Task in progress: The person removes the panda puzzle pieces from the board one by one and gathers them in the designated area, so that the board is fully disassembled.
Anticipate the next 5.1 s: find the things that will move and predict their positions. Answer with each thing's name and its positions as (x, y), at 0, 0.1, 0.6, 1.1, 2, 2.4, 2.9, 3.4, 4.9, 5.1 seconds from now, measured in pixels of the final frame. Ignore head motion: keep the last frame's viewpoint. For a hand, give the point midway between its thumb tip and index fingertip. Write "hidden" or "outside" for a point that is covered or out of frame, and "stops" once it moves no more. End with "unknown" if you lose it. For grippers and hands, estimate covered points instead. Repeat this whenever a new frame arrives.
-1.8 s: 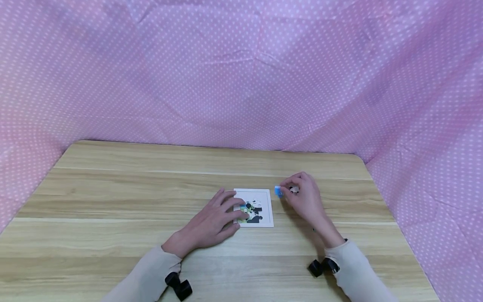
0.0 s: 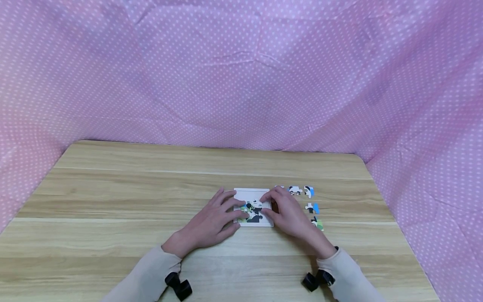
white and black panda face puzzle piece: (257, 206) (257, 206) (257, 206) (256, 205) (258, 204) (260, 205) (267, 205) (280, 201) (297, 203) (297, 203)
right hand: (260, 208) (260, 208) (260, 206) (258, 204) (258, 200) (261, 201) (269, 199) (283, 196) (299, 200) (299, 200)

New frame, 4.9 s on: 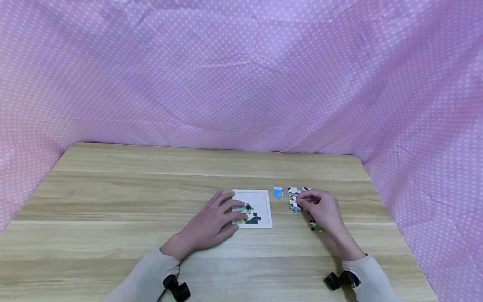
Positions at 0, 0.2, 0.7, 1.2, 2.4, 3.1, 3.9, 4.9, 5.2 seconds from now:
right hand: (297, 201) (298, 201) (298, 201) (298, 200) (284, 203) (273, 202) (260, 205) (255, 206) (256, 206)

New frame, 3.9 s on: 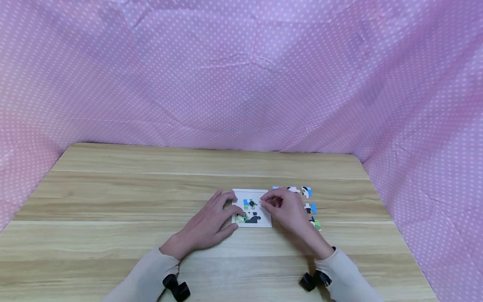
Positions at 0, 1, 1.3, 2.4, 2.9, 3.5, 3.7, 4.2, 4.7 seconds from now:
blue, green and black puzzle edge piece: (250, 204) (249, 204) (250, 204) (251, 202) (258, 201) (274, 199) (276, 199) (280, 202) (279, 206)
right hand: (260, 205) (255, 206) (255, 206) (258, 203) (266, 202) (282, 202) (284, 202) (288, 204) (287, 207)

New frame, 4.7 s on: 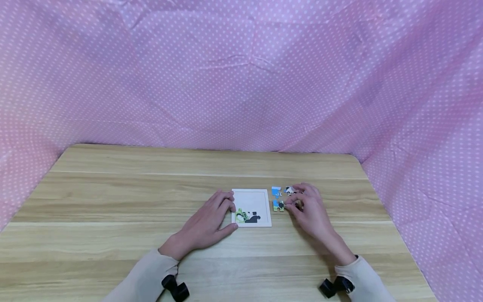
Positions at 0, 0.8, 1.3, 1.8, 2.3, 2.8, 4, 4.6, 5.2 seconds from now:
right hand: (286, 207) (285, 207) (285, 205) (282, 207) (270, 210) (260, 214) (253, 219) stops

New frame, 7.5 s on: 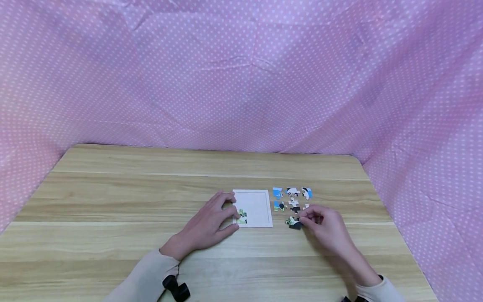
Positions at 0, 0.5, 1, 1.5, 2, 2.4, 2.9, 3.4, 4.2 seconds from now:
right hand: (300, 221) (304, 221) (304, 221) (303, 222) (303, 220) (300, 219) (294, 220) (283, 220) (259, 216)

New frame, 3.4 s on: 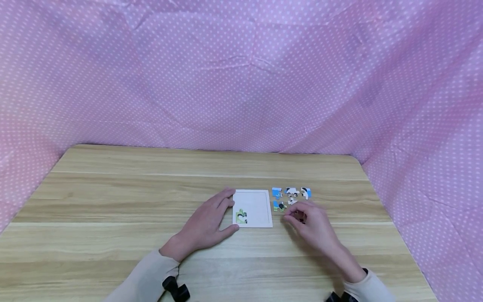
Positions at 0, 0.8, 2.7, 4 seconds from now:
green bamboo puzzle corner piece: (241, 217) (241, 217) (242, 217) (276, 217)
right hand: (283, 220) (258, 216) (244, 215) (280, 217)

